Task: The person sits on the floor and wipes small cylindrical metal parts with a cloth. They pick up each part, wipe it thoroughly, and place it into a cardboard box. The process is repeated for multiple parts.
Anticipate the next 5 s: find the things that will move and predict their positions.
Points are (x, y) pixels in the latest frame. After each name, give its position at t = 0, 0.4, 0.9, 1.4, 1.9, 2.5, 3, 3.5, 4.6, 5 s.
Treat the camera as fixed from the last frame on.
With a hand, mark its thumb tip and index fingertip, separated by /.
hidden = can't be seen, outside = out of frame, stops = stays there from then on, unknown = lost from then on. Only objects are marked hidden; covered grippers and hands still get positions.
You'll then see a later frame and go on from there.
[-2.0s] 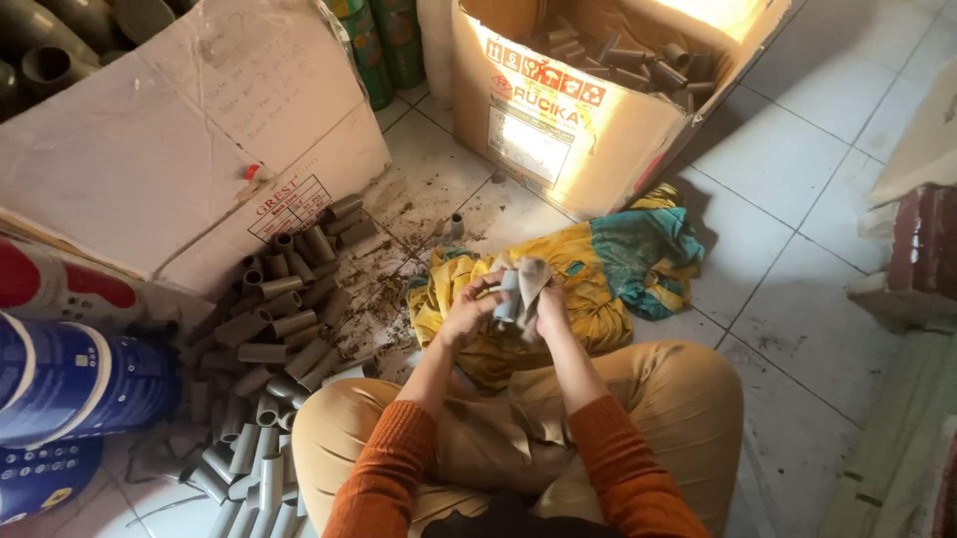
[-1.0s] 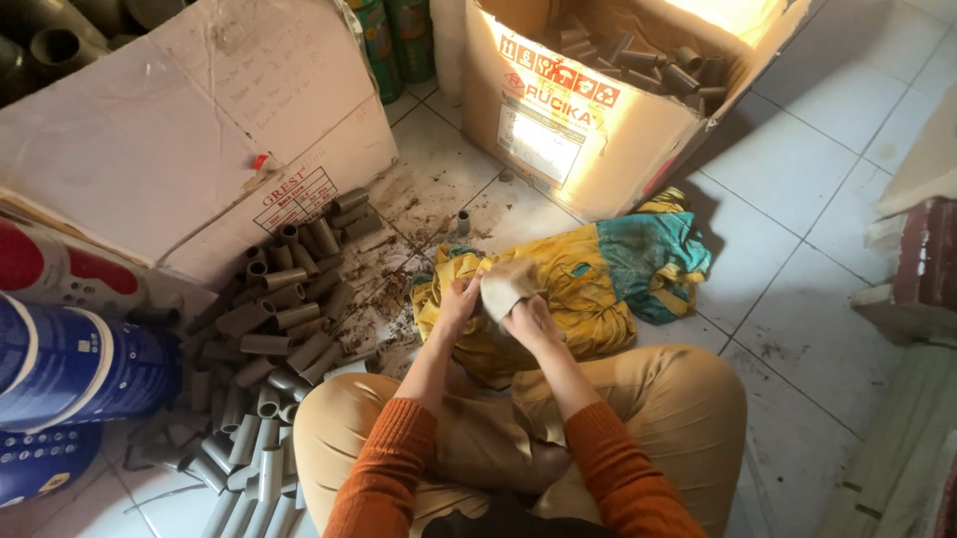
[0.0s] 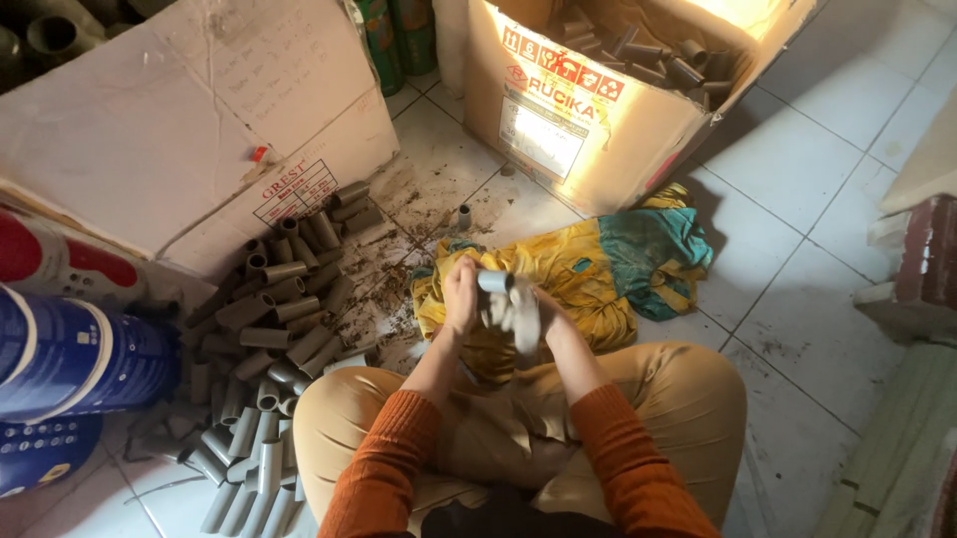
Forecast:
short gray pipe fitting: (492, 281) (493, 266) (516, 276) (512, 275) (508, 274) (460, 274) (486, 262) (465, 255) (485, 262) (477, 276)
small beige rag: (517, 314) (512, 283) (530, 298) (522, 277) (529, 298) (482, 296) (502, 309) (521, 288) (499, 308) (497, 304)
left hand: (470, 262)/(485, 272) (500, 275)/(485, 273) (515, 280)/(499, 276) (490, 262)/(488, 274) (517, 281)/(499, 268) (463, 255)/(460, 256) (492, 270)/(474, 238) (474, 261)/(465, 248) (484, 265)/(470, 240) (471, 268)/(458, 269)
right hand: (512, 273)/(505, 275) (487, 254)/(490, 247) (538, 252)/(531, 251) (496, 295)/(505, 273) (530, 245)/(508, 256) (484, 323)/(485, 319) (495, 294)/(494, 288) (517, 280)/(522, 270) (486, 290)/(493, 281) (512, 301)/(499, 286)

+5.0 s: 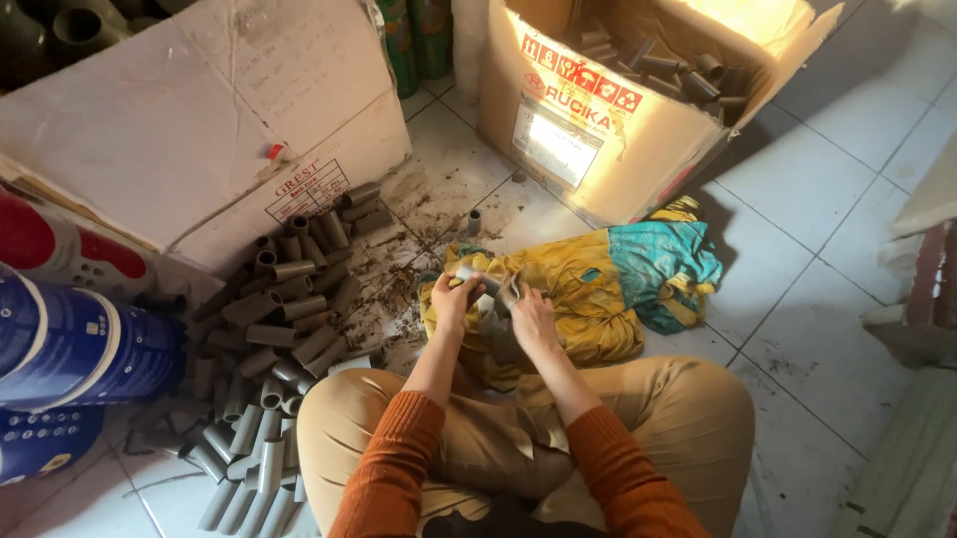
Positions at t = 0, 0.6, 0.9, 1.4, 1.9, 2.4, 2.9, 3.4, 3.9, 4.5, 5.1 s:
short gray pipe fitting: (481, 282) (490, 273) (591, 211) hidden hidden hidden hidden hidden hidden hidden hidden
short gray pipe fitting: hidden hidden hidden hidden hidden (443, 268) (459, 289) (467, 282) (435, 268) (444, 271) (453, 274)
small beige rag: (502, 312) (527, 307) stops
left hand: (476, 274)/(463, 275) (490, 269)/(472, 258) (478, 264)/(475, 264) (430, 244)/(422, 242) (343, 281)/(341, 280) (442, 265)/(421, 260) (463, 272)/(452, 289) (477, 276)/(463, 277) (450, 266)/(432, 260) (470, 308)/(482, 299) (446, 264)/(443, 268)
right hand: (516, 309)/(504, 293) (508, 281)/(514, 261) (603, 219)/(606, 209) (513, 288)/(514, 276) (487, 313)/(480, 305) (478, 265)/(485, 254) (461, 284)/(463, 274) (474, 265)/(483, 254) (493, 284)/(490, 278) (499, 311)/(494, 309) (474, 300)/(472, 283)

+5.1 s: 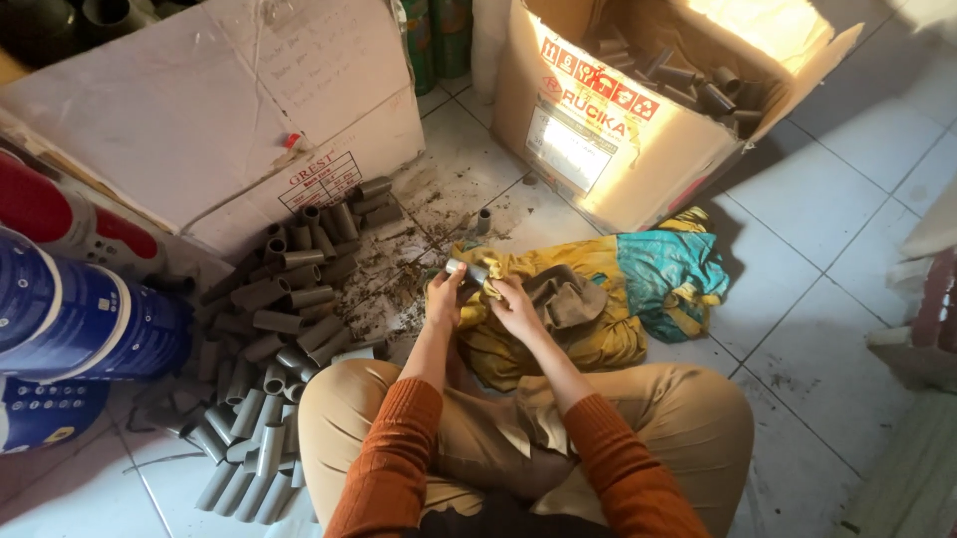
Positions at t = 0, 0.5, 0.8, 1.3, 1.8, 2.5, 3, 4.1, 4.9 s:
short gray pipe fitting: (468, 272) (423, 262) (455, 261) (496, 282) (481, 285) (497, 285) (471, 269) (520, 285) (508, 278)
small beige rag: (567, 300) (567, 300) (567, 300) (578, 323) (511, 328) (519, 331) (538, 321) (558, 308) (560, 323)
left hand: (462, 262)/(458, 266) (449, 256)/(427, 251) (457, 254)/(434, 251) (484, 264)/(487, 273) (495, 273)/(483, 267) (502, 277)/(497, 264) (467, 262)/(448, 254) (511, 275)/(515, 274) (500, 264)/(496, 267)
right hand: (489, 299)/(488, 282) (479, 324)/(479, 310) (556, 274)/(562, 247) (589, 258)/(582, 262) (508, 330)/(512, 327) (511, 343)/(500, 322) (530, 311)/(519, 288) (529, 288)/(544, 263) (561, 280)/(580, 266)

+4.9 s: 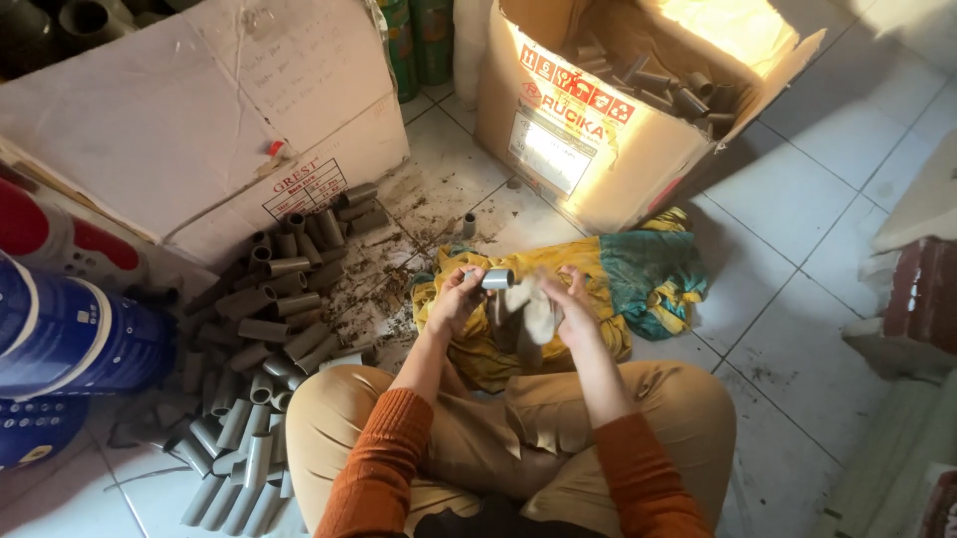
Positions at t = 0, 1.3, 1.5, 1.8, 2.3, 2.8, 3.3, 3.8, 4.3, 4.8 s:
short gray pipe fitting: (490, 279) (491, 282) (486, 284) (488, 290) (501, 295) (516, 301) (500, 283) (512, 295) (491, 274) (469, 253)
small beige rag: (528, 314) (521, 311) (523, 293) (520, 301) (495, 298) (528, 322) (514, 303) (519, 309) (509, 297) (530, 300)
left hand: (482, 266)/(479, 269) (487, 273)/(485, 258) (474, 270)/(470, 272) (475, 273)/(472, 281) (486, 291)/(486, 297) (527, 316)/(529, 293) (501, 280)/(499, 269) (525, 301)/(519, 285) (483, 271)/(481, 269) (454, 257)/(446, 254)
right hand: (542, 280)/(561, 266) (507, 293)/(510, 299) (505, 280)/(510, 286) (532, 277)/(546, 290) (493, 305)/(494, 289) (523, 286)/(518, 294) (503, 298)/(520, 263) (533, 274)/(536, 274) (521, 292)/(529, 265) (584, 262)/(581, 257)

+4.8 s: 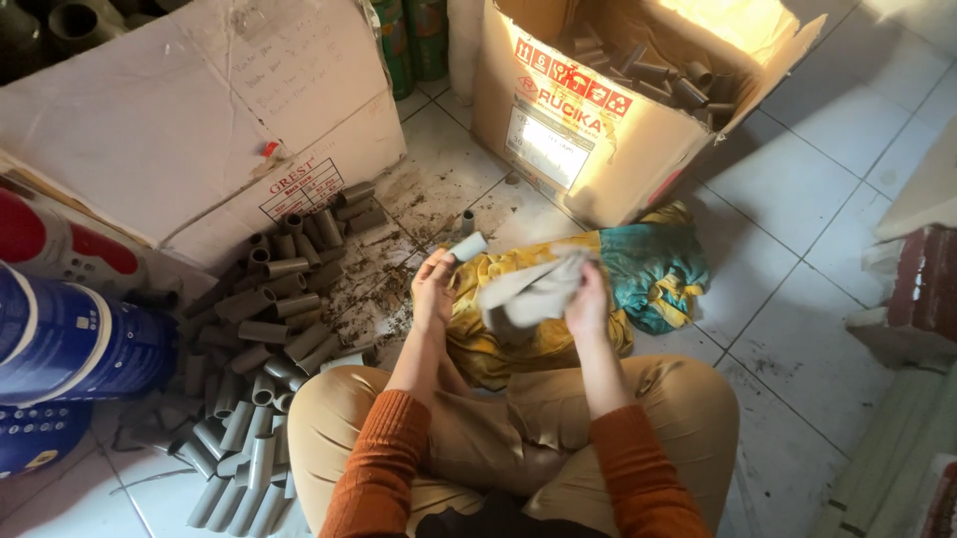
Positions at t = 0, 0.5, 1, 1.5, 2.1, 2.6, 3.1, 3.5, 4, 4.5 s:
short gray pipe fitting: (467, 250) (472, 280) (496, 284) (474, 272) (510, 300) (494, 282) (496, 286) (502, 285) (506, 294) (654, 114)
small beige rag: (529, 296) (493, 301) (515, 321) (512, 302) (528, 321) (528, 297) (510, 289) (537, 300) (554, 305) (554, 305)
left hand: (451, 254)/(444, 251) (476, 266)/(470, 256) (496, 278)/(490, 256) (463, 259)/(459, 272) (526, 310)/(528, 283) (482, 268)/(488, 264) (488, 268)/(491, 281) (485, 275)/(497, 286) (455, 261)/(468, 264) (455, 266)/(454, 262)
right hand: (582, 257)/(579, 252) (495, 320)/(492, 309) (492, 301)/(498, 301) (510, 292)/(517, 289) (521, 278)/(514, 293) (528, 267)/(534, 285) (492, 292)/(500, 282) (551, 264)/(556, 266) (500, 287)/(504, 277) (670, 127)/(682, 111)

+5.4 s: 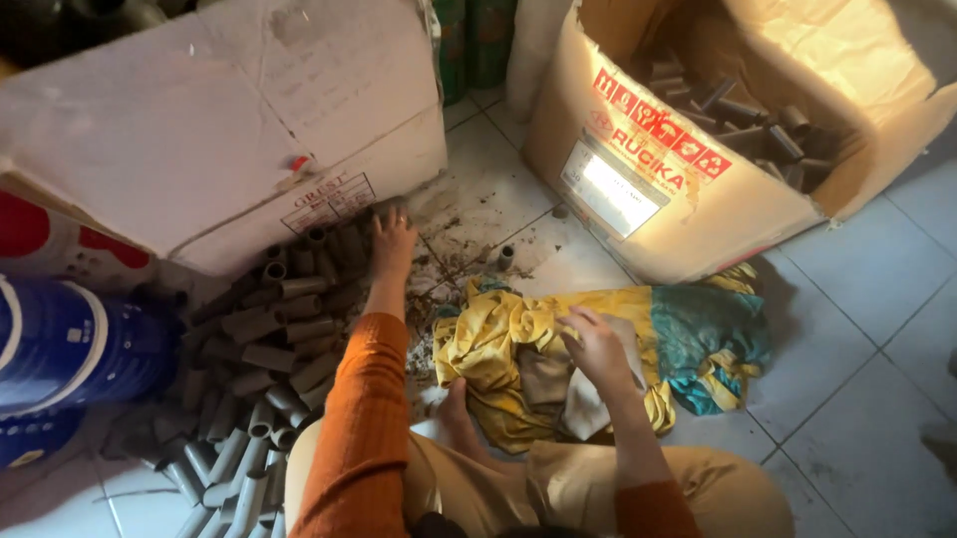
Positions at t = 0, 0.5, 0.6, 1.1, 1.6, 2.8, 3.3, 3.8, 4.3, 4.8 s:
short gray pipe fitting: (388, 257) (383, 258) (398, 261) (468, 340) (490, 324) (490, 334) (474, 318) (487, 324) (487, 344) (517, 360)
small beige rag: (576, 381) (576, 381) (576, 381) (576, 381) (576, 381) (576, 381) (576, 381) (576, 381) (584, 394) (596, 406)
left hand: (409, 240)/(412, 233) (402, 264)/(373, 237) (417, 271)/(393, 256) (490, 332)/(481, 333) (499, 328)/(490, 303) (497, 317)/(491, 313) (498, 339)/(480, 310) (492, 320)/(488, 316) (489, 357)/(497, 334) (543, 368)/(541, 325)
right hand: (562, 336)/(558, 319) (483, 373)/(481, 347) (452, 357)/(454, 328) (500, 315)/(495, 311) (536, 313)/(531, 308) (508, 365)/(512, 359) (540, 324)/(537, 319) (493, 325)/(498, 310) (614, 335)/(613, 326) (591, 345)/(595, 327)

